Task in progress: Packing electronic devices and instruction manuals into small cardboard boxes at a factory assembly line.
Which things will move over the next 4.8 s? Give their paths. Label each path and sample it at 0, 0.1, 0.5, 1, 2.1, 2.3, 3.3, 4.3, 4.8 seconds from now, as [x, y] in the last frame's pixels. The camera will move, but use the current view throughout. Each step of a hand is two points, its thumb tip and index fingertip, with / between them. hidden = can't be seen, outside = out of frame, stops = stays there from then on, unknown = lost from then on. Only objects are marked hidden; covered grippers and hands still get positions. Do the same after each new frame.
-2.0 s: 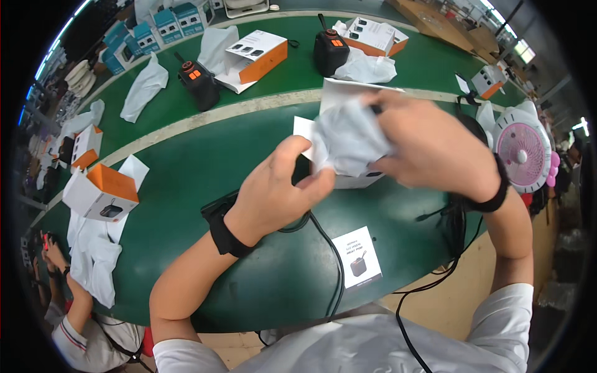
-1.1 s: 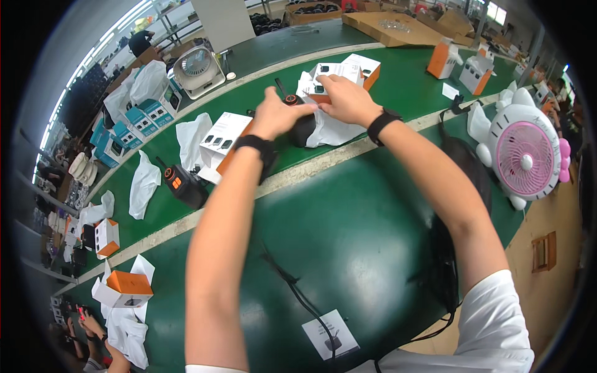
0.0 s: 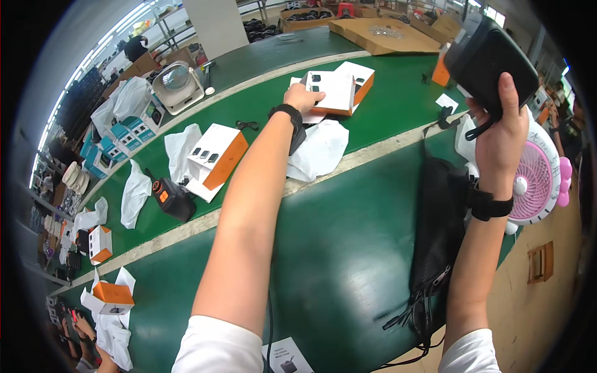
black speaker with orange buttons: [491, 65] [500, 69] [447, 70] [414, 97] [363, 117] [373, 156] hidden hidden hidden
white and orange cardboard box: [329, 93] [334, 82] [216, 83] [250, 200] [185, 291] stops
white and orange cardboard box: [358, 79] [358, 79] [358, 79] [358, 79] [358, 79] [358, 79] [358, 79] [349, 211] [324, 286]
white plastic bag: [318, 150] [318, 150] [318, 150] [318, 150] [288, 177] [345, 151] [511, 85] [428, 135] [309, 288]
left hand: [323, 93]/[313, 95] [328, 85]/[324, 89] [219, 95]/[233, 94] [219, 169]/[213, 176] [277, 140]/[271, 152] [333, 152]/[324, 148] [424, 75]/[414, 80] [307, 238]/[314, 230] [260, 298]/[268, 299]
right hand: [500, 76]/[490, 67] [515, 80]/[505, 72] [464, 78]/[453, 69] [421, 100]/[414, 95] [380, 163]/[388, 112] [359, 202]/[384, 133] [527, 86]/[517, 72] [517, 160]/[457, 97] [332, 337]/[318, 303]

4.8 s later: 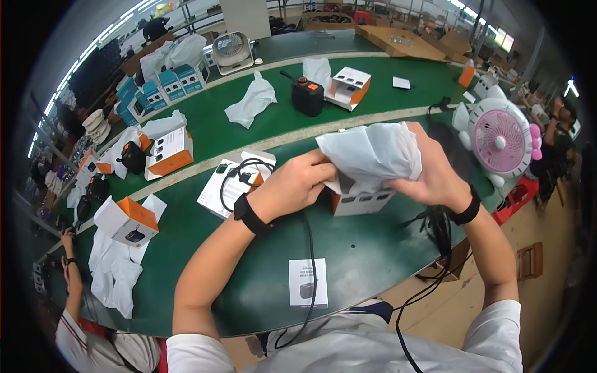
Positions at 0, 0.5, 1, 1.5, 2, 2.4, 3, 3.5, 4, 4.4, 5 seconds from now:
white and orange cardboard box: [360, 196] [374, 168] [426, 67] stops
white plastic bag: [370, 154] [360, 170] hidden hidden hidden hidden hidden hidden hidden hidden hidden
black speaker with orange buttons: [307, 96] [307, 96] [307, 96] [320, 83] [443, 69] [459, 72] [395, 70] [365, 72] [487, 83] [489, 85] hidden
white plastic bag: [316, 71] [316, 71] [316, 71] [335, 58] [350, 59] [382, 131] [350, 91] [366, 35] [486, 70] [481, 65] [448, 54]
white and orange cardboard box: [348, 88] [348, 88] [360, 82] [390, 80] [390, 80] [390, 80] [390, 80] [390, 80] [390, 79] [395, 40] [358, 47]
left hand: [321, 183]/[332, 177] [330, 186]/[334, 166] [323, 73]/[313, 67] [318, 53]/[319, 53] [306, 58]/[316, 58] [351, 103]/[362, 101] [408, 169]/[413, 159] [359, 28]/[358, 29] [410, 95]/[395, 91] [397, 61]/[397, 58] [359, 70]/[360, 61]
right hand: [394, 181]/[393, 126] [372, 187]/[373, 161] [364, 79]/[367, 72] [318, 96]/[331, 79] [459, 88]/[438, 61] [459, 85]/[446, 63] [375, 129]/[374, 96] [448, 59]/[457, 49] [495, 66]/[496, 60] [499, 65]/[491, 57] [480, 61]/[459, 44]

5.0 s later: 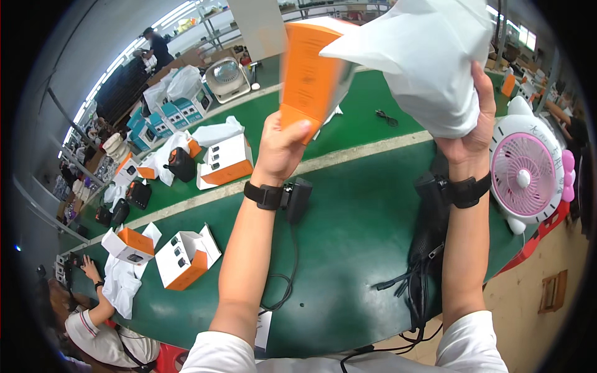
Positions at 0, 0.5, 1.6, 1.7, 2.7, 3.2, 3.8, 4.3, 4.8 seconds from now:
white plastic bag: [427, 65] [494, 65] [459, 91] [455, 90] [391, 109] [305, 188] [304, 162] [245, 205] [271, 216]
white and orange cardboard box: [313, 76] [376, 69] [369, 71] [369, 72] [169, 78] hidden hidden [277, 236] [339, 226]
left hand: [299, 115]/[307, 98] [335, 136]/[323, 128] [355, 147]/[355, 121] [353, 153]/[355, 128] [235, 97]/[232, 98] [236, 145]/[232, 145] [181, 157]/[174, 154] [239, 211]/[247, 190] [258, 205]/[262, 183]
right hand: [482, 68]/[445, 44] [510, 88]/[468, 50] [495, 105]/[456, 83] [490, 104]/[454, 85] [449, 116]/[397, 74] [399, 187]/[342, 122] [327, 145]/[305, 133] [277, 221]/[274, 152] [294, 227]/[270, 196]

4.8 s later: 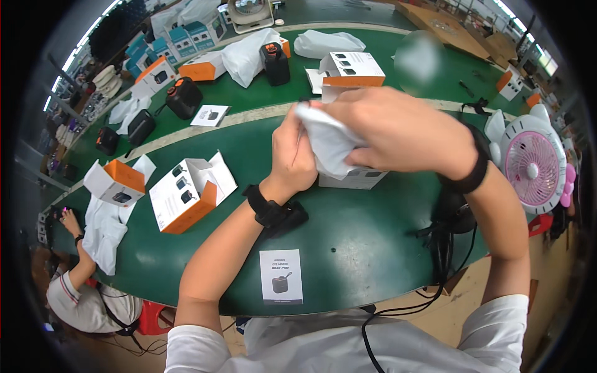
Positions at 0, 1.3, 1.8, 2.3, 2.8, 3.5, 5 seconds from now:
white and orange cardboard box: [354, 173] [448, 58] [448, 58] [448, 58] [448, 58] hidden hidden
black speaker with orange buttons: [274, 63] [327, 82] [520, 56] [450, 45] hidden hidden hidden
white plastic bag: [328, 43] [328, 43] [334, 38] [431, 75] [441, 26] [491, 58] [499, 62]
white and orange cardboard box: [349, 72] [349, 72] [349, 72] [349, 72] [349, 72] [349, 72] [314, 19]
left hand: [305, 128]/[315, 104] [317, 82]/[320, 54] [377, 41]/[382, 43] [378, 48]/[393, 53] [436, 128]/[447, 139] [473, 23]/[470, 24] [280, 20]/[292, 13]
right hand: [353, 157]/[333, 117] [346, 95]/[334, 60] [533, 75]/[520, 58] [473, 58]/[468, 35] [421, 83]/[437, 43] [508, 52]/[500, 38] [525, 64]/[508, 44]

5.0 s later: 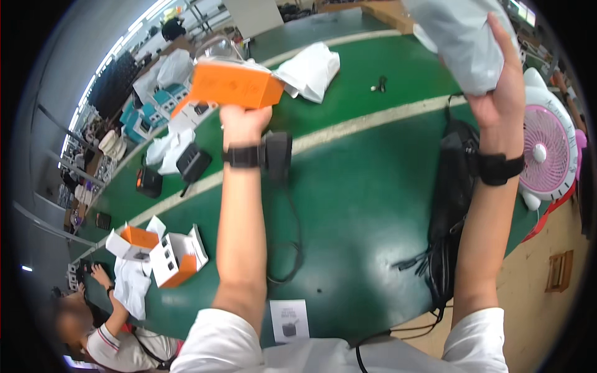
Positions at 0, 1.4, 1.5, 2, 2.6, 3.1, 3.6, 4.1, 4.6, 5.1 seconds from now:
white plastic bag: [459, 39] [370, 94] [337, 134] [301, 160] [285, 234] [312, 312] [249, 285] [262, 258] [378, 309] [451, 246]
white and orange cardboard box: [233, 87] [289, 183] [277, 194] [270, 170] [236, 188] [229, 238] [219, 235] [223, 195] [158, 150] [204, 158]
left hand: [232, 77]/[241, 64] [290, 226]/[309, 205] [276, 232]/[301, 213] [267, 205]/[283, 192] [267, 245]/[270, 218] [215, 236]/[212, 217] [199, 251]/[187, 235] [214, 243]/[218, 232] [147, 184]/[156, 162] [199, 183]/[211, 166]
right hand: [491, 26]/[465, 10] [431, 42]/[381, 23] [416, 79]/[356, 70] [367, 147]/[320, 125] [308, 251]/[310, 194] [336, 326]/[321, 269] [289, 285]/[262, 256] [265, 280]/[253, 241] [417, 322]/[413, 261] [476, 247]/[446, 226]

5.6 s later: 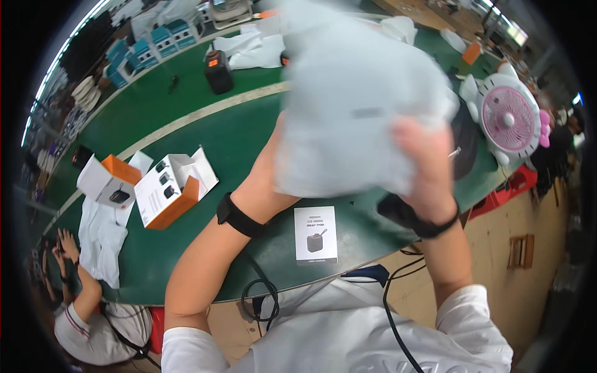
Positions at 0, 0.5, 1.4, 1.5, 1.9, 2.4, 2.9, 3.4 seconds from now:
white plastic bag: [359, 107] [337, 109] [160, 62] [170, 50] [183, 39] stops
white and orange cardboard box: [283, 116] [335, 171] [168, 79] [184, 69] [198, 55] stops
black speaker with orange buttons: [322, 40] [322, 40] [391, 47] [391, 48] [470, 47] [518, 64] [444, 57] hidden
white plastic bag: [399, 29] [399, 29] [399, 29] [399, 29] [425, 35] [437, 38] [436, 20] [455, 98]
left hand: [329, 176]/[324, 160] [315, 179]/[316, 156] [157, 100]/[144, 78] [186, 72]/[174, 50] [403, 37]/[405, 35] [432, 28]/[425, 25] [413, 10]/[409, 5] [424, 129]/[379, 62]
right hand: [402, 134]/[392, 94] [364, 143]/[355, 105] [387, 42]/[404, 42] [382, 44]/[399, 42] [473, 51]/[475, 51] [530, 56]/[518, 47] [442, 84]/[455, 52] [472, 118]/[456, 91]

